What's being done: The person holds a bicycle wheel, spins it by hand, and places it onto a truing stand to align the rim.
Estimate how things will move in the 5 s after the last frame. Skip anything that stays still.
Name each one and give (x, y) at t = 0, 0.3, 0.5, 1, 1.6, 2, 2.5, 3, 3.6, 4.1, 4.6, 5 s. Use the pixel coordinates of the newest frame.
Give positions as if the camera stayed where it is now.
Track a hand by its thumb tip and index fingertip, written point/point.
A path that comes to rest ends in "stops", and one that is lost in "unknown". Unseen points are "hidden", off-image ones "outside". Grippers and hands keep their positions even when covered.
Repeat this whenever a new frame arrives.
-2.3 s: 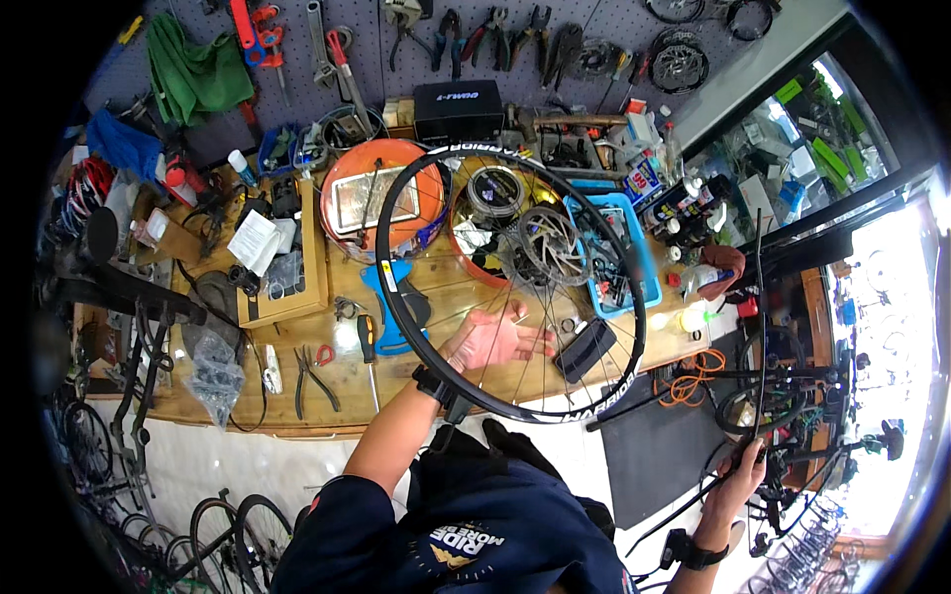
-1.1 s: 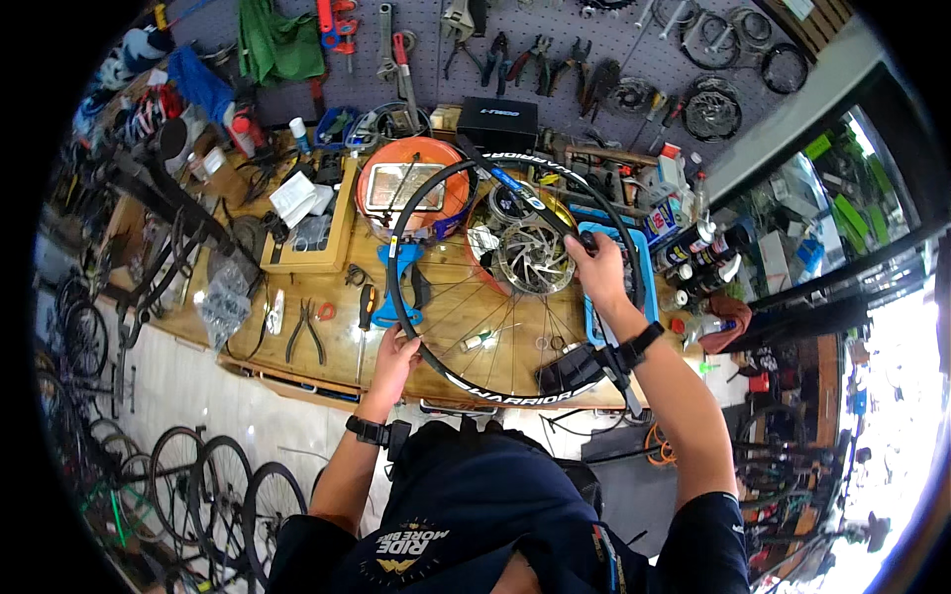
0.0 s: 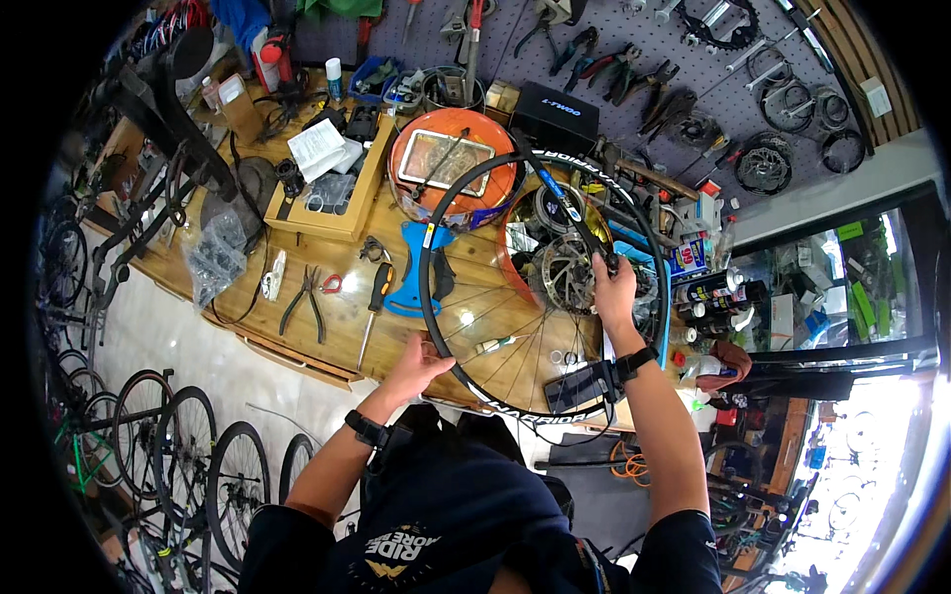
right hand: (596, 256)/(604, 263) (599, 260)/(607, 268) (599, 260)/(608, 268) (605, 261)/(618, 257) (600, 260)/(622, 256) (605, 263)/(626, 256) (603, 263)/(616, 245) (597, 256)/(615, 250) (602, 257)/(622, 258) stops

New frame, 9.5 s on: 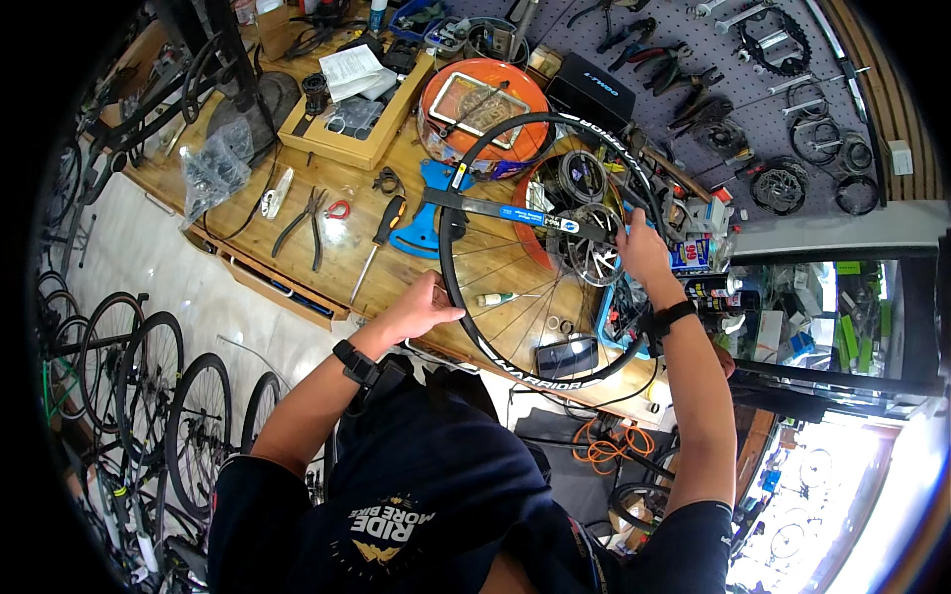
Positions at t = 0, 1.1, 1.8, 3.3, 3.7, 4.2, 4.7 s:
right hand: (621, 233)/(634, 219) (617, 232)/(630, 221) (607, 250)/(614, 229) (620, 238)/(640, 234) (620, 241)/(639, 236) (618, 237)/(640, 240) (618, 241)/(638, 245)

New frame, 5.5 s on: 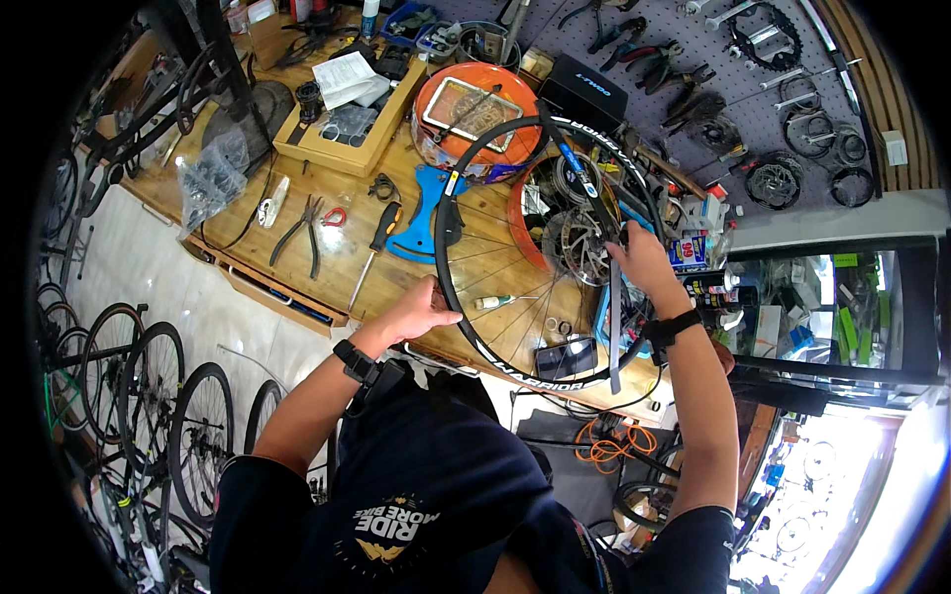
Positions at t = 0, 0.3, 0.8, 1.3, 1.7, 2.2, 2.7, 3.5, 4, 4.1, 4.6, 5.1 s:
black bicycle wheel with disc rotor: (548, 252) (548, 252) (548, 249) (551, 252) (552, 251) (553, 252) (565, 249) (760, 326) (738, 363) (746, 379) (731, 366) (700, 372)
black and blue wheel dishing gauge: (614, 238) (613, 236) (614, 232) (617, 240) (617, 236) (617, 237) (660, 251) (741, 446) (709, 462) (704, 460) (702, 441) (686, 458)
left hand: (456, 318)/(451, 296) (454, 318)/(450, 297) (456, 318)/(452, 294) (456, 319)/(453, 295) (456, 319)/(453, 296) (458, 318)/(456, 297) (477, 297)/(469, 280) (807, 286)/(793, 272) (885, 255)/(881, 266) (888, 271)/(882, 281) (912, 286)/(902, 226) (906, 136)/(915, 153)
right hand: (613, 240)/(630, 238) (607, 235)/(623, 234) (610, 240)/(622, 227) (611, 236)/(634, 239) (608, 238)/(630, 223) (607, 243)/(623, 236) (649, 254)/(665, 249) (732, 445)/(742, 443) (699, 459)/(711, 457) (697, 455)/(708, 452) (693, 436)/(701, 434) (677, 452)/(685, 452)

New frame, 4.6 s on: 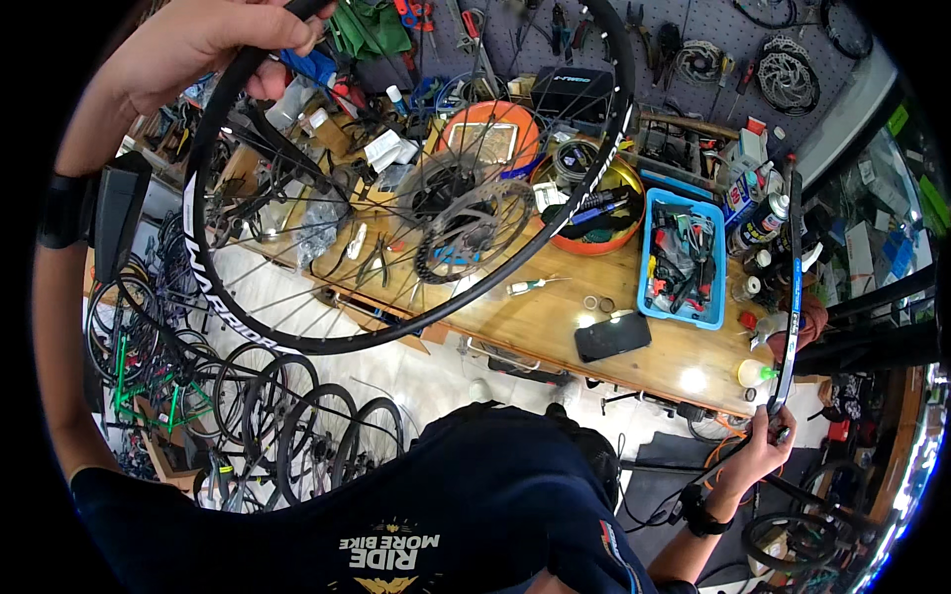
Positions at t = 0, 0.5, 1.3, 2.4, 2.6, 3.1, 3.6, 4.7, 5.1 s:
black bicycle wheel with disc rotor: (416, 178) (355, 188) (354, 257) (322, 289) (325, 286) (330, 278) (334, 280) (336, 274) (325, 275)
black and blue wheel dishing gauge: (777, 413) (750, 434) (728, 338) (488, 271) (480, 265) (478, 264) (475, 260) (508, 247) (656, 218)
left hand: (305, 37)/(317, 26) (251, 77)/(266, 51) (258, 165)/(251, 152) (256, 190)/(256, 178) (259, 191)/(261, 178) (270, 190)/(270, 178) (269, 195)/(271, 179) (269, 181)/(268, 172) (272, 177)/(273, 168)
right hand: (762, 406)/(775, 403) (732, 427)/(747, 428) (715, 326)/(727, 323) (481, 262)/(484, 255) (474, 263)/(478, 254) (470, 262)/(474, 252) (466, 261)/(471, 250) (499, 246)/(507, 239) (643, 218)/(652, 216)

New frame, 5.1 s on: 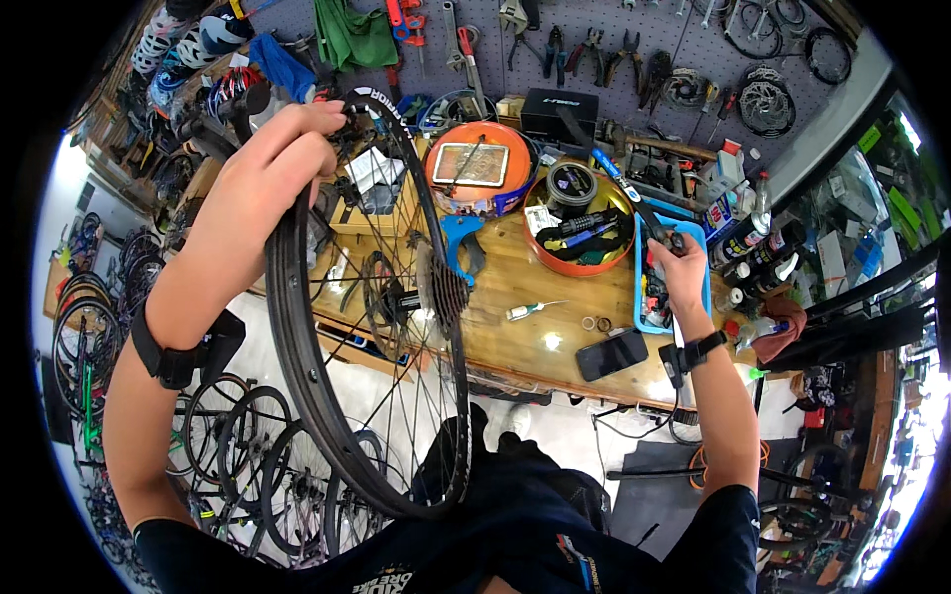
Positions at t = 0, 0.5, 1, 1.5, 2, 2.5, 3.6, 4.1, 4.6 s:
black bicycle wheel with disc rotor: (374, 300) (371, 271) (360, 257) (367, 248) (365, 257) (358, 307) (268, 102) (198, 82) (165, 76)
black and blue wheel dishing gauge: (661, 241) (643, 215) (645, 205) (652, 212) (632, 198) (639, 226) (639, 226) (639, 226) hidden
left hand: (308, 176)/(316, 164) (303, 194)/(324, 178) (291, 205)/(334, 167) (301, 214)/(334, 179) (316, 184)/(348, 146) (396, 488)/(374, 396) (221, 344)/(223, 326) (129, 256)/(129, 243) (180, 137)/(185, 118)
right hand: (651, 241)/(659, 240) (637, 217)/(642, 216) (639, 211)/(653, 206) (663, 223)/(664, 212) (625, 214)/(632, 206) (300, 265)/(377, 166) unknown

